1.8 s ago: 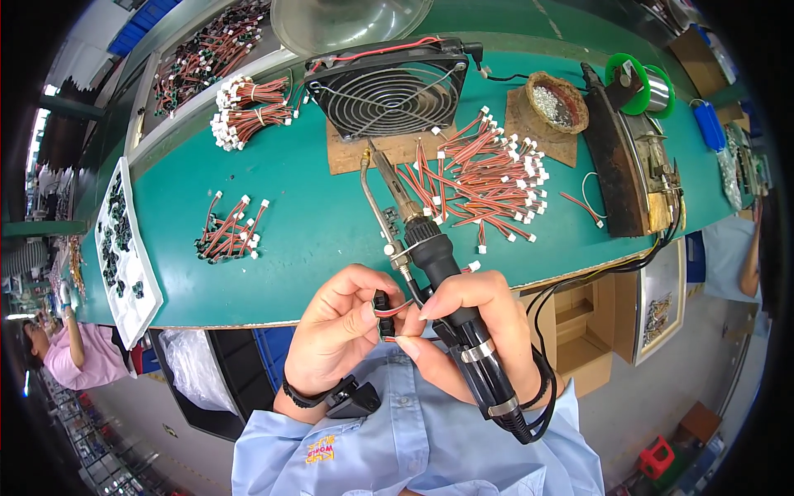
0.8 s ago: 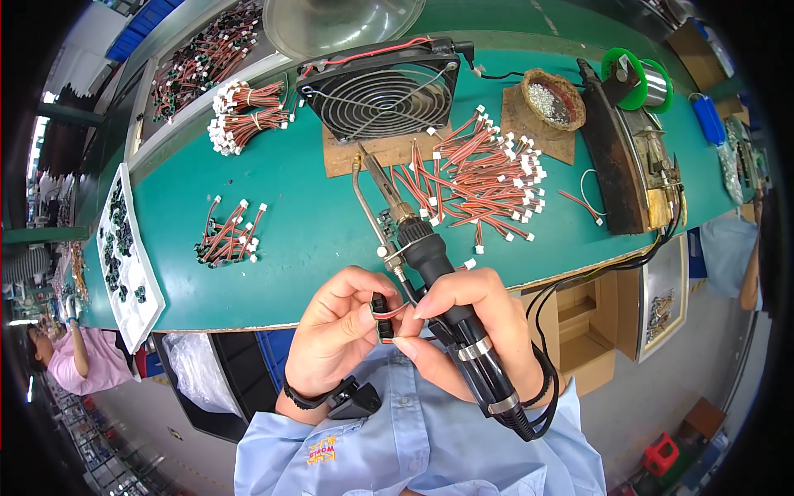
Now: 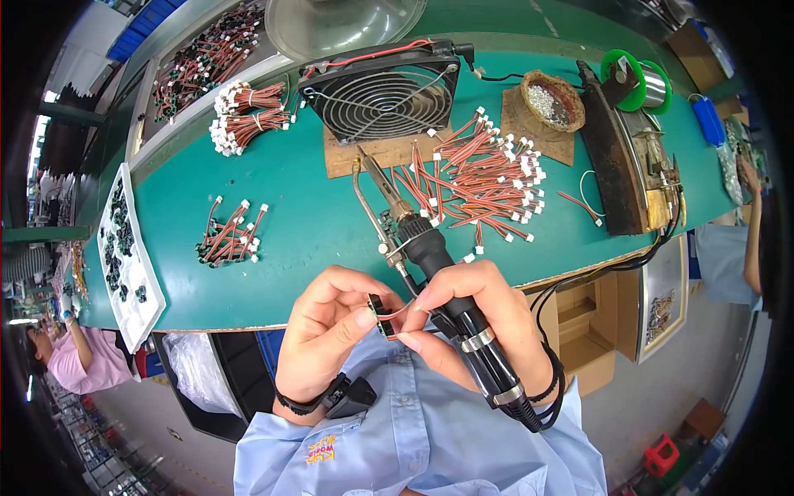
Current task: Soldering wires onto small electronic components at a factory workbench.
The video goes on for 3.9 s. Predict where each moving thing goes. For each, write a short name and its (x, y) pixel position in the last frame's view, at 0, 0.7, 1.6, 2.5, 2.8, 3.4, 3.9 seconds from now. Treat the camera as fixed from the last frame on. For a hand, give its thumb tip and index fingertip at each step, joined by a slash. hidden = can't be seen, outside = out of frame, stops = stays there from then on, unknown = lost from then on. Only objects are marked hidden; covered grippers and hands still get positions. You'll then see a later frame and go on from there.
black soldering iron with solder feed tube: (447, 288) (506, 265) (471, 347) (473, 345) (473, 345) (474, 349) (557, 335)
small green circuit board with red wires: (381, 316) (364, 294) (341, 268) (348, 267) (340, 270) (338, 271) (330, 281)
red and black wire with white connector: (403, 335) (394, 260) (353, 239) (358, 239) (351, 240) (354, 239) (369, 244)
left hand: (367, 316)/(380, 291) (362, 292)/(365, 288) (356, 271)/(344, 275) (358, 275)/(349, 277) (358, 274)/(345, 280) (351, 276)/(342, 277) (333, 273)/(343, 280)
right hand: (403, 339)/(429, 297) (442, 329)/(476, 282) (458, 386)/(474, 350) (463, 389)/(478, 348) (460, 388)/(473, 357) (462, 393)/(475, 365) (543, 405)/(573, 345)

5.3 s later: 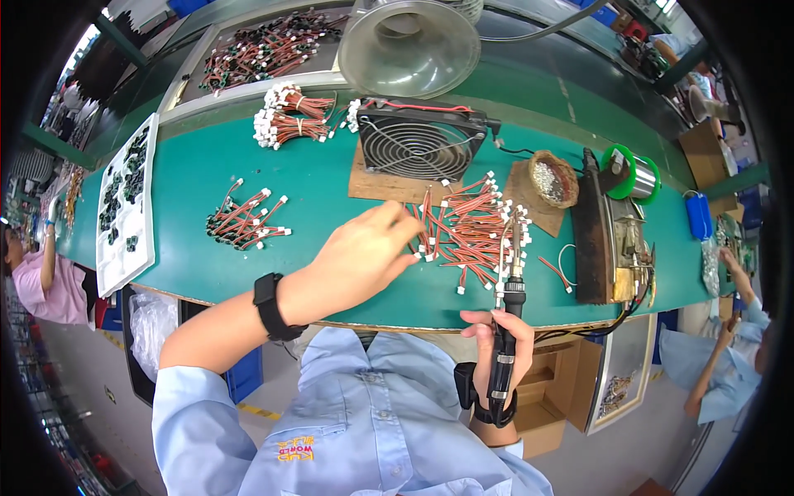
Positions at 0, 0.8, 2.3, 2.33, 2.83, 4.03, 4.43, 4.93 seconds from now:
black soldering iron with solder feed tube: (510, 316) (474, 297) (428, 312) (430, 312) (438, 304) (511, 300) (506, 309) (520, 328)
red and black wire with white connector: hidden hidden hidden hidden hidden (392, 248) (376, 275) (377, 282)
left hand: (407, 259)/(416, 235) (367, 306)/(366, 289) (379, 322)/(385, 315) (382, 321)/(388, 314) (397, 323)/(399, 318) (378, 266)/(372, 243) (375, 259)/(375, 248) (348, 278)/(350, 270)
right hand: (476, 328)/(495, 312) (455, 301)/(462, 290) (419, 336)/(420, 320) (418, 336)/(419, 320) (425, 330)/(430, 316) (479, 318)/(501, 313) (470, 321)/(500, 321) (473, 333)/(507, 331)

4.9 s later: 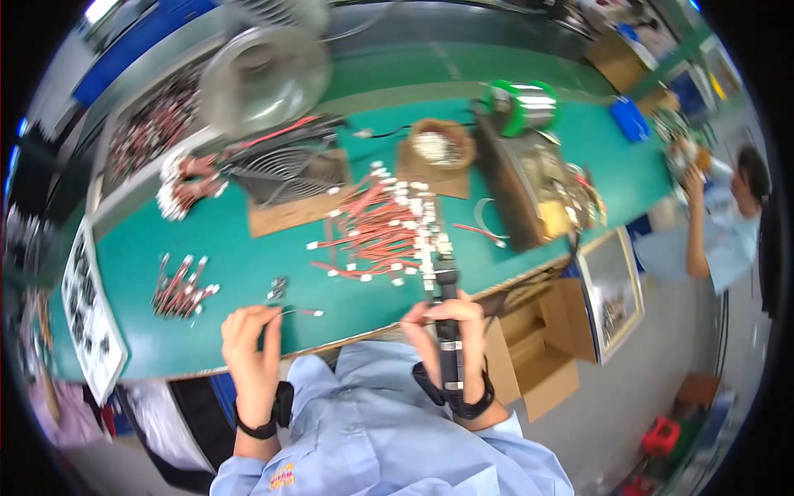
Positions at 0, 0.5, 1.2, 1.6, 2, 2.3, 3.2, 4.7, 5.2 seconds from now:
black soldering iron with solder feed tube: (445, 304) (441, 308) (428, 303) (390, 312) (357, 323) (343, 325) (343, 321) (388, 381) (388, 379)
small green circuit board: (278, 288) (278, 288) (272, 295) (336, 359) (329, 368) (323, 370) (324, 374) (313, 327) (316, 327)
red and black wire with white connector: hidden hidden hidden (351, 358) (327, 366) (320, 369) (323, 367) (312, 296) (314, 296)
left hand: (273, 317)/(271, 310) (269, 321)/(261, 303) (278, 315)/(270, 296) (321, 366)/(322, 345) (301, 364)/(314, 348) (293, 370)/(307, 352) (303, 372)/(309, 354) (297, 333)/(283, 326) (299, 333)/(286, 325)
right hand: (402, 325)/(429, 312) (403, 332)/(422, 319) (391, 335)/(419, 308) (357, 362)/(383, 330) (327, 370)/(342, 349) (315, 373)/(318, 358) (326, 369)/(326, 354) (389, 408)/(380, 388) (387, 406)/(379, 387)

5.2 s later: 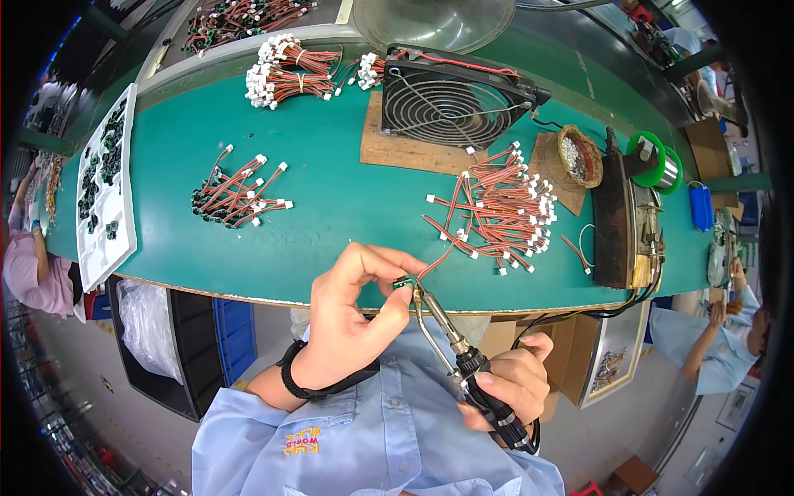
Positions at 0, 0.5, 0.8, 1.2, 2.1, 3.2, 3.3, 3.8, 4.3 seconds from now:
black soldering iron with solder feed tube: (474, 370) (474, 372) (475, 373) (587, 285) (483, 369) (488, 374) (511, 365) (517, 286) (498, 264)
small green circuit board: (404, 285) (406, 287) (406, 287) (408, 309) (405, 293) (405, 292) (403, 298) (337, 285) (328, 280)
red and black wire with white connector: (442, 258) (443, 258) (444, 258) (457, 290) (444, 271) (442, 268) (444, 273) (378, 245) (353, 235)
left hand: (404, 292)/(393, 278) (406, 294)/(395, 282) (406, 292)/(395, 280) (398, 302)/(393, 287) (403, 297)/(396, 282) (403, 290)/(394, 281) (400, 291)/(391, 281) (334, 289)/(329, 276) (320, 289)/(309, 269)
right hand: (454, 395)/(471, 378) (454, 397)/(469, 382) (455, 408)/(478, 379) (566, 270)/(599, 249) (466, 403)/(484, 375) (471, 405)/(495, 377) (480, 401)/(506, 373) (485, 282)/(512, 272) (468, 262)/(482, 258)

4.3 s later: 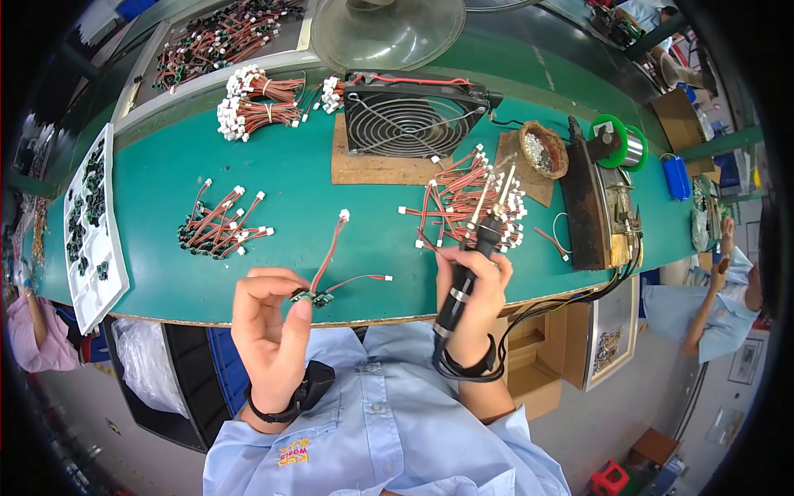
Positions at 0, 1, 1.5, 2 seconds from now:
black soldering iron with solder feed tube: (473, 263) (437, 310) (488, 293) (492, 287)
small green circuit board: (311, 298) hidden hidden (415, 312)
red and black wire with white connector: (330, 253) hidden hidden (443, 300)
red and black wire with white connector: (432, 247) hidden hidden (443, 326)
left hand: (306, 307)/(292, 289) (392, 329)/(398, 322) (396, 318)/(398, 313) (406, 314)/(412, 282)
right hand: (444, 265)/(456, 260) (427, 336)/(429, 316) (446, 314)/(484, 299) (443, 335)/(487, 309)

